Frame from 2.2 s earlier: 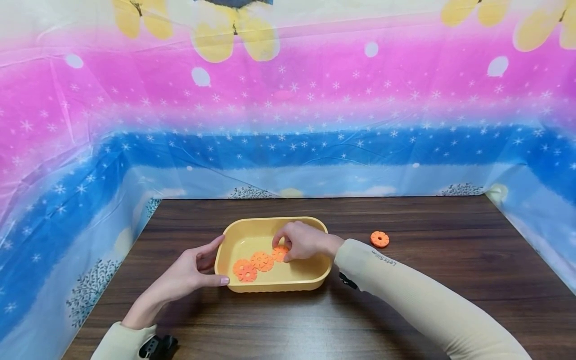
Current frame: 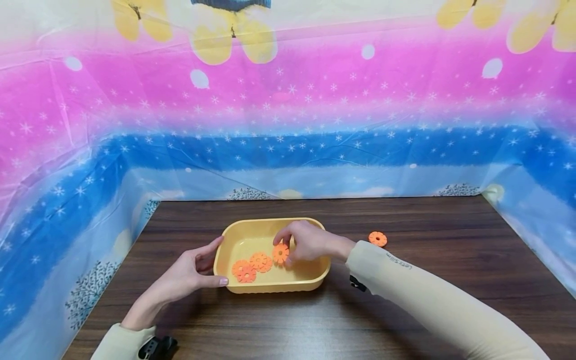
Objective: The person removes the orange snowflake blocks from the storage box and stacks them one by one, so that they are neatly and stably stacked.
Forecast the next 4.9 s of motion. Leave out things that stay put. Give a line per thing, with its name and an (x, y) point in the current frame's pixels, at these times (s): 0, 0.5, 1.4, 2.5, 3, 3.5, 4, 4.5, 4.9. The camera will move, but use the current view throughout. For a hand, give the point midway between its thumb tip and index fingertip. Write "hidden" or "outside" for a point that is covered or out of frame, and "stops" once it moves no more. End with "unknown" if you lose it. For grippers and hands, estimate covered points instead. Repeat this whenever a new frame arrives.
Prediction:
orange snowflake block: (281, 254) (293, 242) (341, 228) (380, 236) stops
right hand: (275, 251) (285, 242) (332, 227) (370, 233) (369, 235) (368, 235) (369, 235) (369, 235) (361, 228)

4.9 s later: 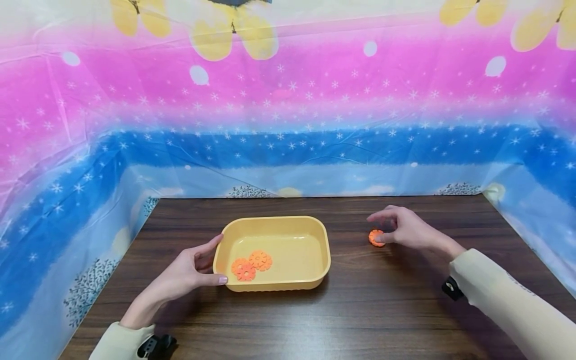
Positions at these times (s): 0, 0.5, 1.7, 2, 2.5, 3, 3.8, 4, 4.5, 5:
orange snowflake block: (260, 260) (260, 260) (260, 260) (260, 260) (262, 258) (269, 257) (269, 255) (269, 255) stops
right hand: (362, 227) (319, 224) (259, 254) (255, 255) (256, 255) (263, 254) (262, 253) (263, 254) (263, 253) (265, 250)

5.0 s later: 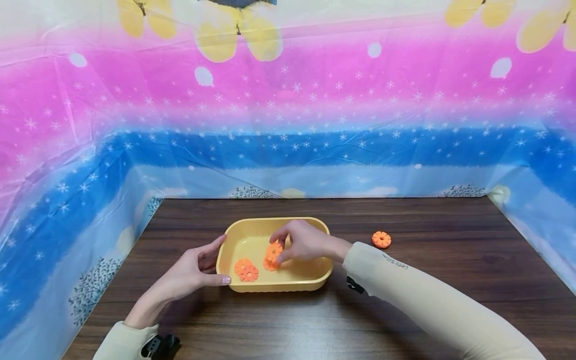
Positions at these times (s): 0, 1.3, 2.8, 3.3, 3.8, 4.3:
orange snowflake block: (275, 252) (344, 225) (382, 237) stops
right hand: (269, 250) (336, 224) (373, 234) (373, 235) (370, 229) (327, 228)

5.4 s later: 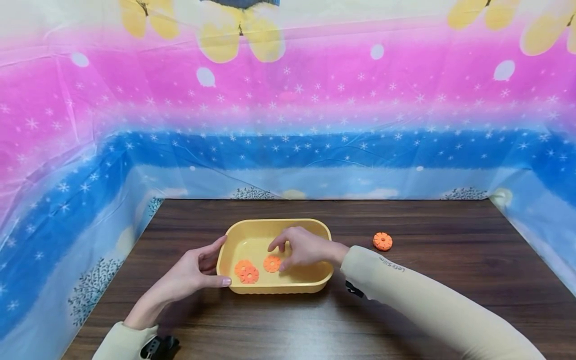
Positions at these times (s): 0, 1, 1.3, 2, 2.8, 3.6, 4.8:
orange snowflake block: (273, 263) (272, 263) (272, 263) (273, 262) (276, 260) (289, 245) (340, 234)
right hand: (270, 257) (267, 260) (267, 260) (268, 260) (271, 258) (282, 244) (330, 232)

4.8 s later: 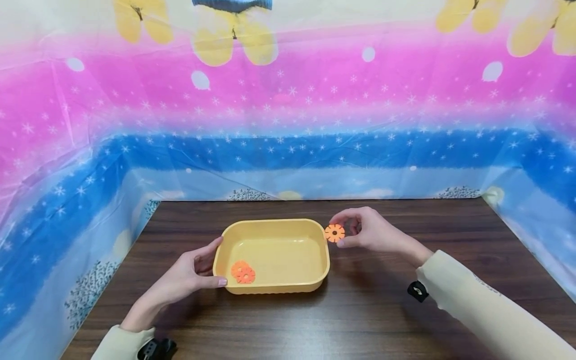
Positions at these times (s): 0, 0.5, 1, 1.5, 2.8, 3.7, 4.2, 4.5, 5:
orange snowflake block: (335, 233) (364, 233) (379, 234) (379, 237) stops
right hand: (325, 232) (354, 231) (369, 232) (369, 234) (368, 236) (353, 228) (311, 230) (284, 243) (258, 260)

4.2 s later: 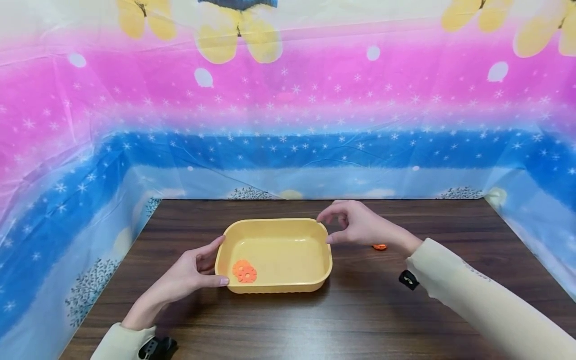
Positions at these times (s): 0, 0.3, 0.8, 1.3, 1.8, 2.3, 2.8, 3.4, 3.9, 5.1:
red-orange snowflake block: (248, 274) (248, 274) (248, 274) (248, 274) (247, 274) (253, 272) (262, 267) (263, 265) (264, 267) (279, 250)
right hand: (314, 230) (287, 242) (260, 260) (247, 266) (245, 269) (251, 267) (259, 263) (260, 261) (261, 263) (274, 247)

